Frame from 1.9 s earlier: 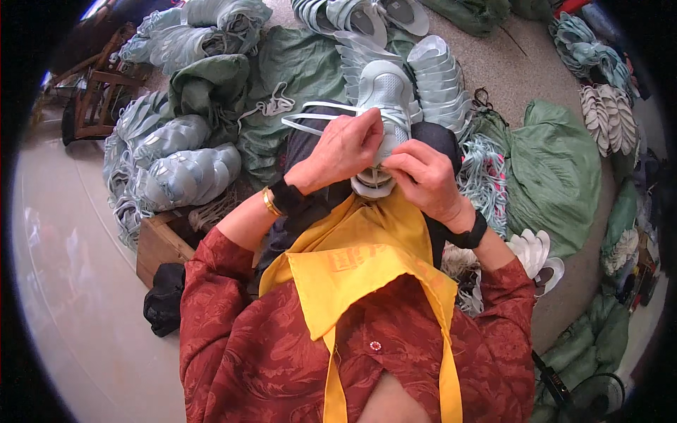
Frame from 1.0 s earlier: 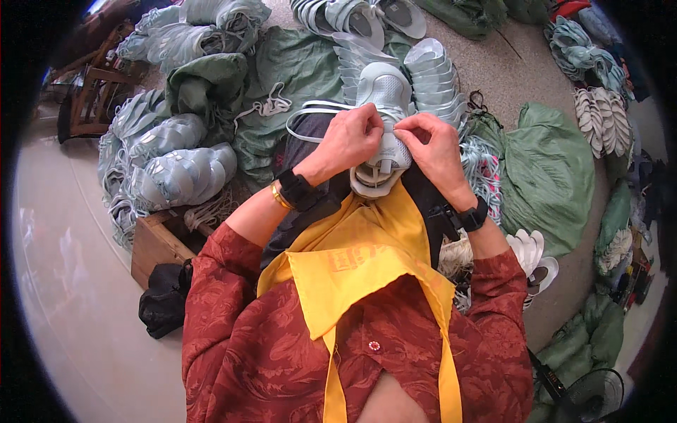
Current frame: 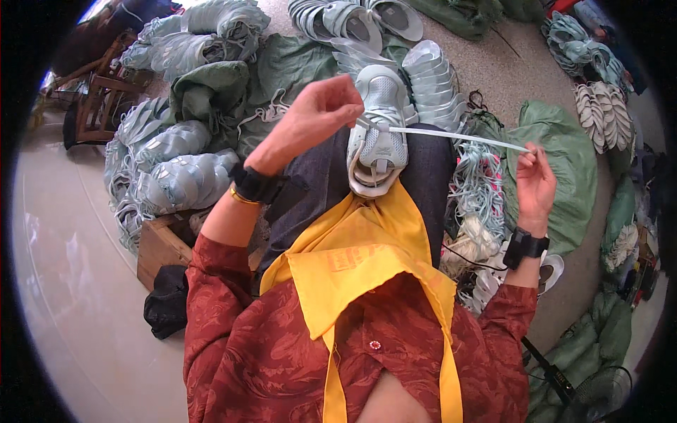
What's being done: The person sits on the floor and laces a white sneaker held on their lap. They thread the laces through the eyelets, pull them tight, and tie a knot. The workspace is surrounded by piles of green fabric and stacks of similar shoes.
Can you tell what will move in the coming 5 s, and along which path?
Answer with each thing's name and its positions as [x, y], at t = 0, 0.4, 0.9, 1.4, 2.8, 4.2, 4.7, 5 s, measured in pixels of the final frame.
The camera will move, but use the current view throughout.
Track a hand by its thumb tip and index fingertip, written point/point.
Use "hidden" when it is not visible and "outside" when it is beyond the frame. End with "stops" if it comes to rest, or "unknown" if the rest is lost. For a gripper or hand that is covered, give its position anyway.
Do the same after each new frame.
left hand: [362, 108]/[358, 112] [361, 112]/[360, 102] [366, 139]/[365, 133] [333, 120]/[333, 115] [380, 143]/[371, 149] [373, 168]/[373, 163] [373, 157]/[373, 152] [369, 133]/[368, 127]
right hand: [542, 152]/[539, 146] [556, 196]/[553, 190] [455, 145]/[452, 138] [394, 127]/[391, 120] [428, 133]/[424, 123] [393, 131]/[397, 131] [385, 129]/[388, 131] [385, 128]/[387, 130]

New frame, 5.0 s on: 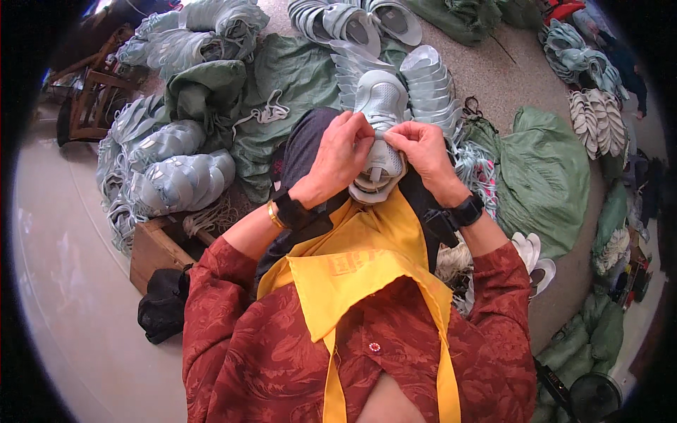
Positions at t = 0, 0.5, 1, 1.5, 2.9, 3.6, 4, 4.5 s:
left hand: [368, 140]/[368, 134] [368, 140]/[366, 135] [260, 132]/[255, 132] [207, 149]/[201, 146] [275, 153]/[272, 152] [178, 148]/[174, 149] [174, 146]/[169, 144] [198, 52]/[197, 53]
right hand: [384, 134]/[385, 136] [388, 136]/[390, 137] [412, 140]/[413, 136] [412, 149]/[413, 139] [485, 168]/[481, 160] [526, 190]/[523, 183] [518, 191]/[513, 189] [536, 123]/[526, 115]

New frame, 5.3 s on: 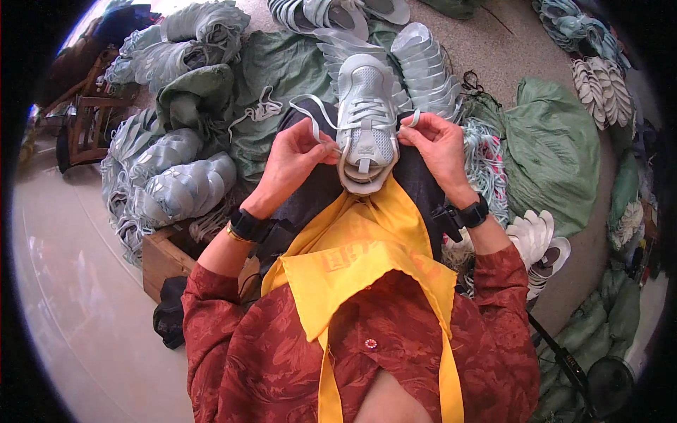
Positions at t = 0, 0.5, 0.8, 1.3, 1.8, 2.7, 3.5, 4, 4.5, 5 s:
pale flat shoelace: [367, 116] [365, 116] [367, 116] [369, 115] [365, 115] [366, 112] [361, 105] [372, 127] [371, 125] [369, 131]
left hand: [331, 141]/[326, 145] [331, 131]/[330, 131] [336, 127]/[330, 130] [345, 127]/[337, 129] [340, 129]/[323, 133] [345, 140]/[339, 128] [344, 138]/[338, 129] [361, 135]/[357, 124] [360, 137]/[358, 137] [302, 161]/[289, 164]
right hand: [404, 127]/[402, 123] [398, 129]/[400, 127] [404, 132]/[405, 122] [408, 130]/[405, 127] [401, 136]/[409, 125] [403, 136]/[400, 131] [355, 133]/[358, 128] [425, 166]/[428, 164] [434, 151]/[432, 161] [483, 163]/[482, 171]

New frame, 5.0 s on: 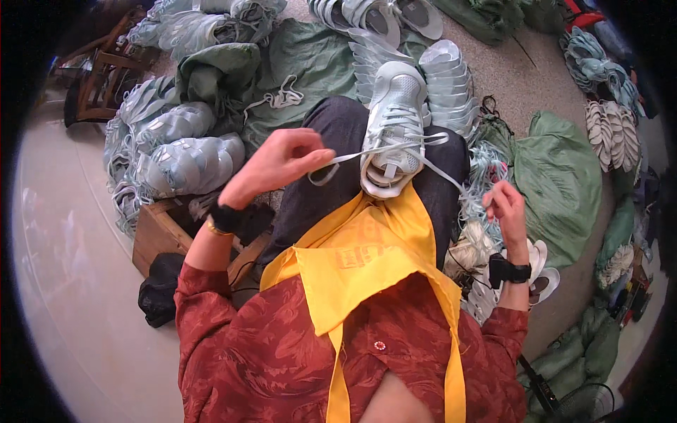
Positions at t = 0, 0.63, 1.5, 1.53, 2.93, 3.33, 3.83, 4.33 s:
left hand: [327, 155]/[313, 156] [383, 124]/[378, 117] [376, 129]/[369, 130] [374, 132]/[367, 130] [363, 158]/[354, 150] [338, 143]/[330, 145] [345, 150]/[339, 145] [323, 148]/[319, 143]
right hand: [495, 187]/[492, 194] [438, 168]/[436, 165] [443, 148]/[447, 145] [446, 141]/[451, 136] [439, 152]/[440, 138] [433, 151]/[433, 133] [434, 173]/[438, 163] [466, 163]/[466, 158]

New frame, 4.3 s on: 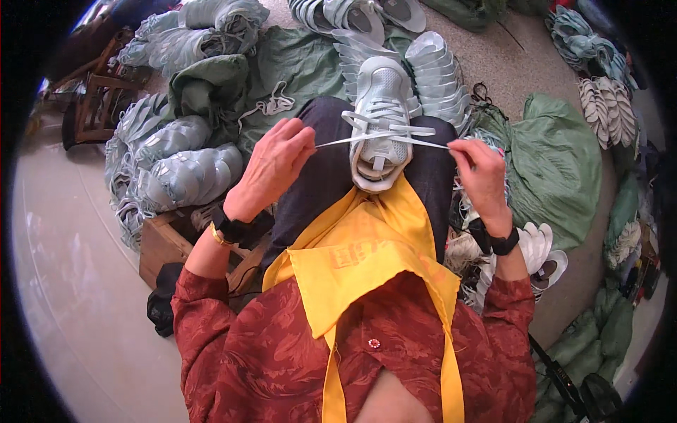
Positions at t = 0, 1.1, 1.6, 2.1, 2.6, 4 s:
left hand: [312, 148]/[307, 143] [273, 83]/[266, 82] [344, 147]/[339, 152] [348, 145]/[343, 148] [346, 142]/[342, 145] [346, 137]/[343, 142]
right hand: [456, 150]/[456, 145] [485, 133]/[481, 133] [425, 143]/[424, 143] [419, 140]/[423, 141] [418, 144]/[423, 146] [414, 144]/[416, 140]

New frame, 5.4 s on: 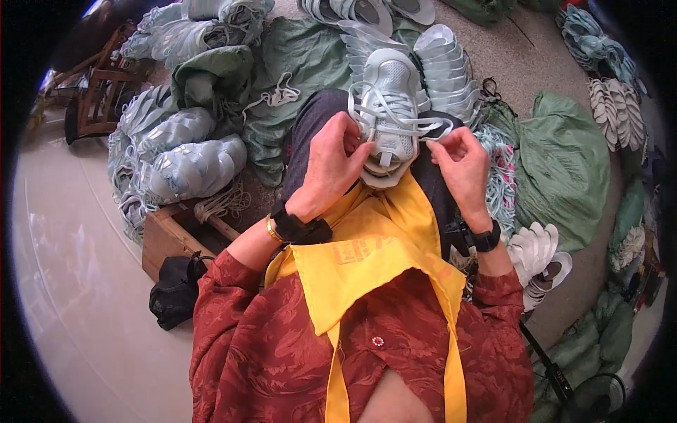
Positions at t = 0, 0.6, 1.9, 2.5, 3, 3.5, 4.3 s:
pale mint-white sneaker upper: [388, 116] [391, 117] [386, 112] [388, 117] [390, 117] [388, 119] [359, 106]
pale flat shoelace: [390, 116] [392, 117] [387, 110] [389, 121] [391, 116] [389, 119] [328, 92]
left hand: [367, 142]/[354, 137] [359, 134]/[354, 127] [359, 134]/[353, 127] [364, 138]/[355, 130] [367, 125]/[358, 128] [351, 135]/[336, 128] [344, 154]/[338, 136]
right hand: [430, 144]/[441, 145] [425, 145]/[427, 137] [370, 140]/[374, 135] [415, 186]/[420, 188] [429, 136]/[434, 125] [414, 143]/[424, 130] [431, 145]/[428, 128]

